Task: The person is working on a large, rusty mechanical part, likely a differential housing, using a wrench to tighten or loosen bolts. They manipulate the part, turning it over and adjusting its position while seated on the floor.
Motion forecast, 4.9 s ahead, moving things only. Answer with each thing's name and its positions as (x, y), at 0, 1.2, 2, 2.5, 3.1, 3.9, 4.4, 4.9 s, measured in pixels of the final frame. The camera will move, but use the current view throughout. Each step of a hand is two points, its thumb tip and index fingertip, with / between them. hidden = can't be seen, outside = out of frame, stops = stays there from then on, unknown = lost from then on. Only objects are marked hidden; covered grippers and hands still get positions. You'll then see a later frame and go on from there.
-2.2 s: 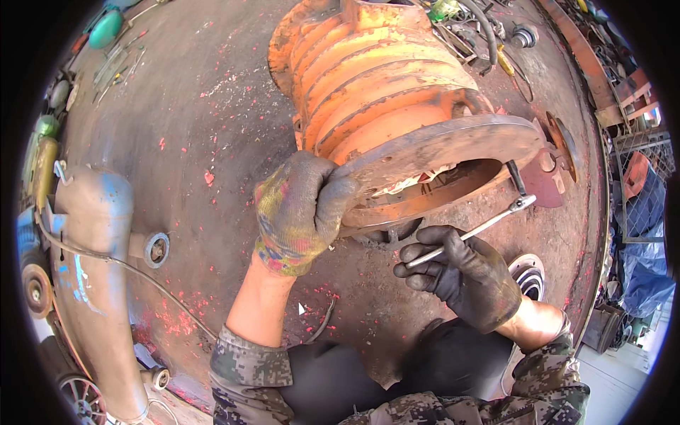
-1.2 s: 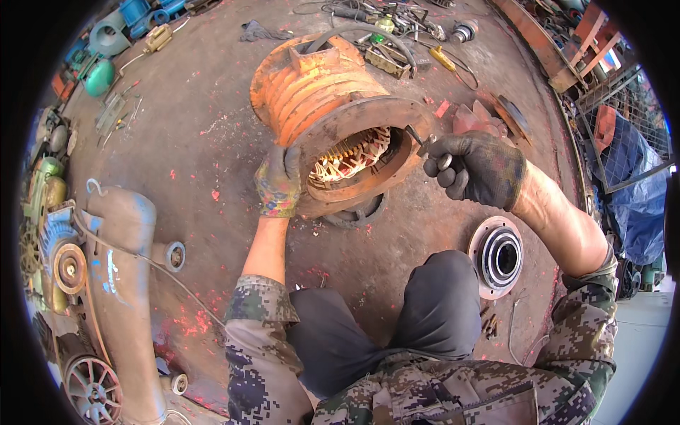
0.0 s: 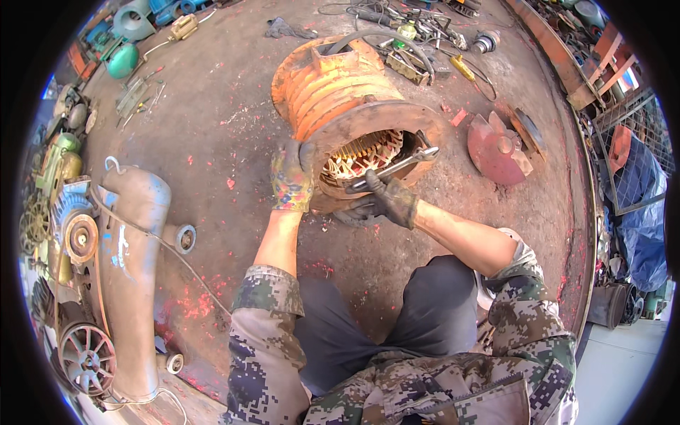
silver adjustable wrench: (397, 167) (459, 137) (420, 146) (466, 134) (393, 157) (426, 150) (440, 147) (401, 166)
left hand: (310, 145)/(301, 147) (437, 160)/(434, 155) (426, 142)/(427, 139) (440, 156)/(437, 144) (333, 121)/(370, 144) (423, 147)/(398, 111) (376, 143)/(391, 153) (341, 154)/(360, 164)
right hand: (370, 168)/(353, 185) (481, 129)/(483, 121) (433, 135)/(437, 125) (482, 127)/(486, 112) (366, 144)/(342, 148) (393, 128)/(394, 114) (451, 143)/(460, 145) (372, 167)/(357, 179)

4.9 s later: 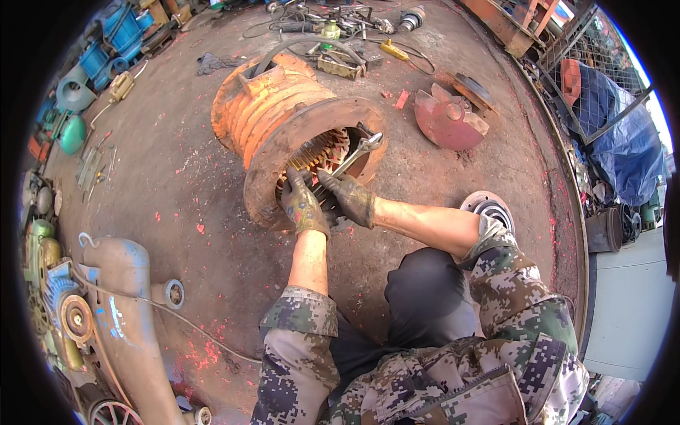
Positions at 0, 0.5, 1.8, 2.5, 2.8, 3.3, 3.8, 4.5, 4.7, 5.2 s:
silver adjustable wrench: (348, 163) hidden (382, 192) (397, 127) (395, 118) (345, 161) (351, 160) (407, 107) (408, 120) (366, 157)
left hand: (287, 170)/(310, 173) (279, 145)/(314, 147) (214, 151)/(236, 157) (235, 153)/(236, 152) (240, 151)/(242, 149) (250, 143)/(249, 149) (335, 170)/(337, 159) (393, 130)/(386, 117) (386, 140)/(367, 127) (325, 177)/(340, 174)
right hand: (319, 172)/(310, 189) (367, 107)/(358, 122) (386, 199)/(388, 195) (418, 120)/(414, 118) (416, 108)/(411, 107) (330, 160)/(325, 172) (340, 158)/(347, 171) (432, 91)/(434, 82) (429, 119)/(433, 111) (342, 183)/(353, 187)

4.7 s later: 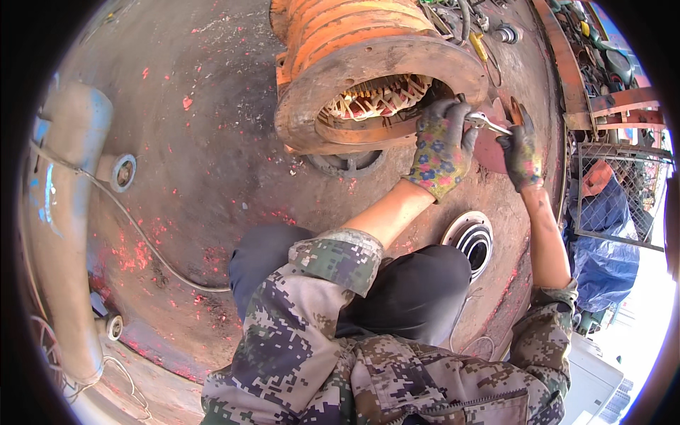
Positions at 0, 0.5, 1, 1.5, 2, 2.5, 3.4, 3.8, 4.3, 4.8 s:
silver adjustable wrench: (493, 126) (432, 128) (439, 124) (508, 119) (465, 150) (424, 131) (466, 119) (479, 111) (492, 104) (501, 117)
dark threading tap: (462, 100) (464, 103) (461, 104) (464, 107) (467, 124) (463, 104) stops
left hand: (473, 131)/(467, 108) (380, 120)/(394, 127) (369, 122)/(364, 122) (307, 48)/(303, 61) (301, 48)/(284, 61) (314, 40)/(306, 57) (329, 31)/(329, 57) (330, 33)/(330, 58) (328, 35)/(324, 57) (314, 46)/(295, 32)
right hand: (500, 136)/(507, 133) (392, 137)/(393, 146) (395, 142)/(392, 135) (529, 90)/(540, 85) (453, 150)/(446, 155) (390, 130)/(370, 134) (463, 115)/(451, 124) (458, 116)/(449, 107) (507, 77)/(512, 85) (530, 116)/(536, 109)

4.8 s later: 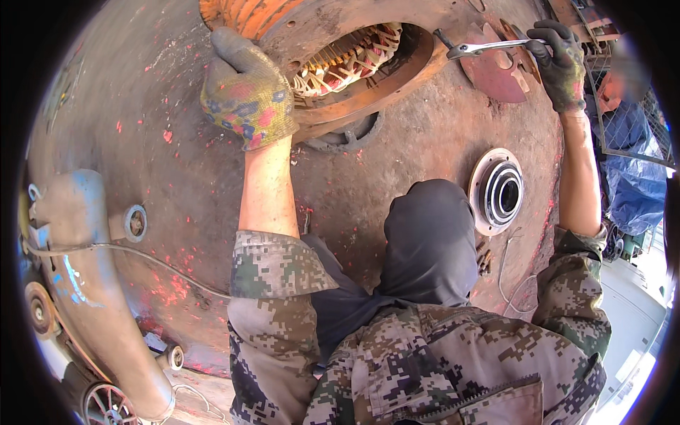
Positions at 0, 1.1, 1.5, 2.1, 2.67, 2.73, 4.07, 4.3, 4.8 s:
silver adjustable wrench: (495, 45) (402, 85) (408, 93) (416, 102) (402, 86) (404, 87) (478, 45) (433, 80) (386, 72)
dark threading tap: (444, 39) (429, 35) (431, 37) (436, 41) (437, 41) (440, 40) hidden (435, 44) (429, 40)
left hand: (243, 44)/(218, 41) (221, 56)/(198, 59) (217, 50)/(211, 65) (230, 46)/(211, 49) (233, 46)/(229, 52) (235, 45)/(231, 48) (475, 47)/(473, 34) (395, 56)/(383, 60) (297, 80)/(323, 84)
right hand: (529, 36)/(532, 27) (394, 88)/(366, 91) (400, 104)/(377, 110) (409, 109)/(386, 113) (399, 66)/(380, 81) (399, 67)/(381, 82) (499, 51)/(506, 37) (414, 90)/(410, 101) (350, 105)/(365, 106)

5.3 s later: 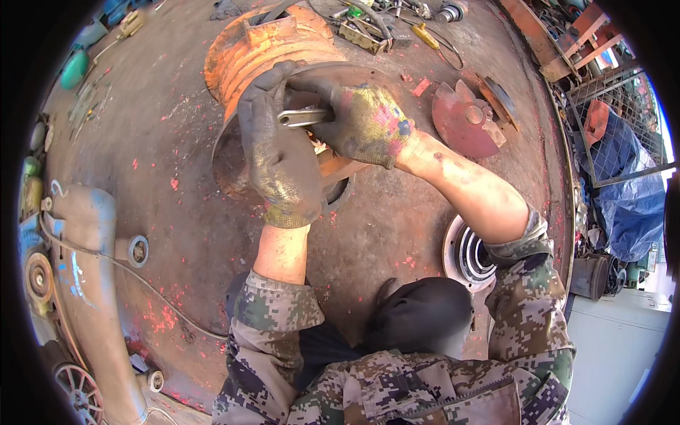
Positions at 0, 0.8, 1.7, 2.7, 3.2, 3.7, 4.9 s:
silver adjustable wrench: (319, 115) (404, 79) (445, 105) (360, 141) (421, 97) (346, 144) (378, 87)
dark threading tap: hidden hidden hidden (366, 107) (389, 108) (379, 108) hidden
left hand: (255, 101)/(277, 71) (440, 2)/(425, 8) (464, 81)/(441, 74) (265, 97)/(251, 94) (290, 106)/(277, 99) (281, 95)/(254, 103) (322, 102)/(365, 108)
right hand: (311, 123)/(302, 95) (411, 72)/(378, 79) (431, 108)/(437, 94) (354, 149)/(335, 164) (442, 83)/(442, 70) (291, 193)/(290, 187) (355, 115)/(367, 80)

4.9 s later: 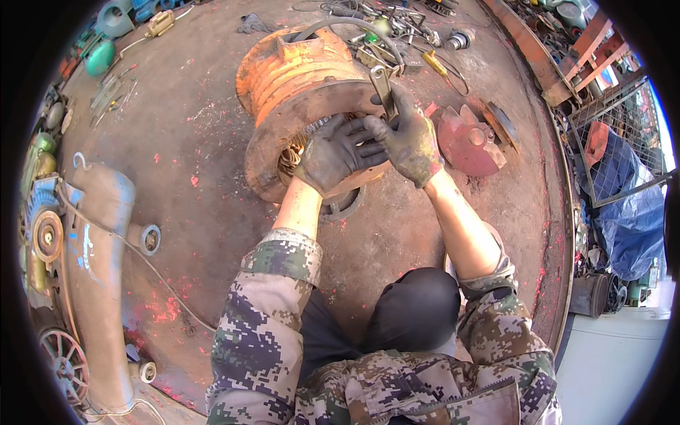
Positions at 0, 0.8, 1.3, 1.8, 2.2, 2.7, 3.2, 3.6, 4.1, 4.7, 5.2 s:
silver adjustable wrench: (387, 101) (402, 151) (409, 154) (409, 154) (375, 105) (383, 155) (413, 110) (376, 152) (420, 134) (366, 142) (384, 159)
dark threading tap: hidden (382, 121) (395, 119) (393, 117) (391, 117) (389, 119) (381, 116) (385, 117) (379, 115) (379, 117) (369, 116)
left hand: (339, 112)/(375, 119) (400, 161)/(398, 153) (413, 143)/(415, 141) (399, 128)/(402, 128) (368, 140)/(384, 141) (402, 131)/(400, 136) (368, 126)/(389, 133) (360, 133)/(376, 152) (390, 113)/(409, 140) (365, 131)/(378, 156) (384, 127)/(399, 135)
right hand: (368, 122)/(378, 95) (389, 173)/(388, 164) (408, 169)/(406, 162) (431, 157)/(400, 160) (362, 112)/(361, 106) (351, 190)/(352, 180) (436, 78)/(439, 77) (362, 197)/(349, 185) (430, 141)/(420, 139) (352, 186)/(350, 178) (380, 170)/(374, 159)

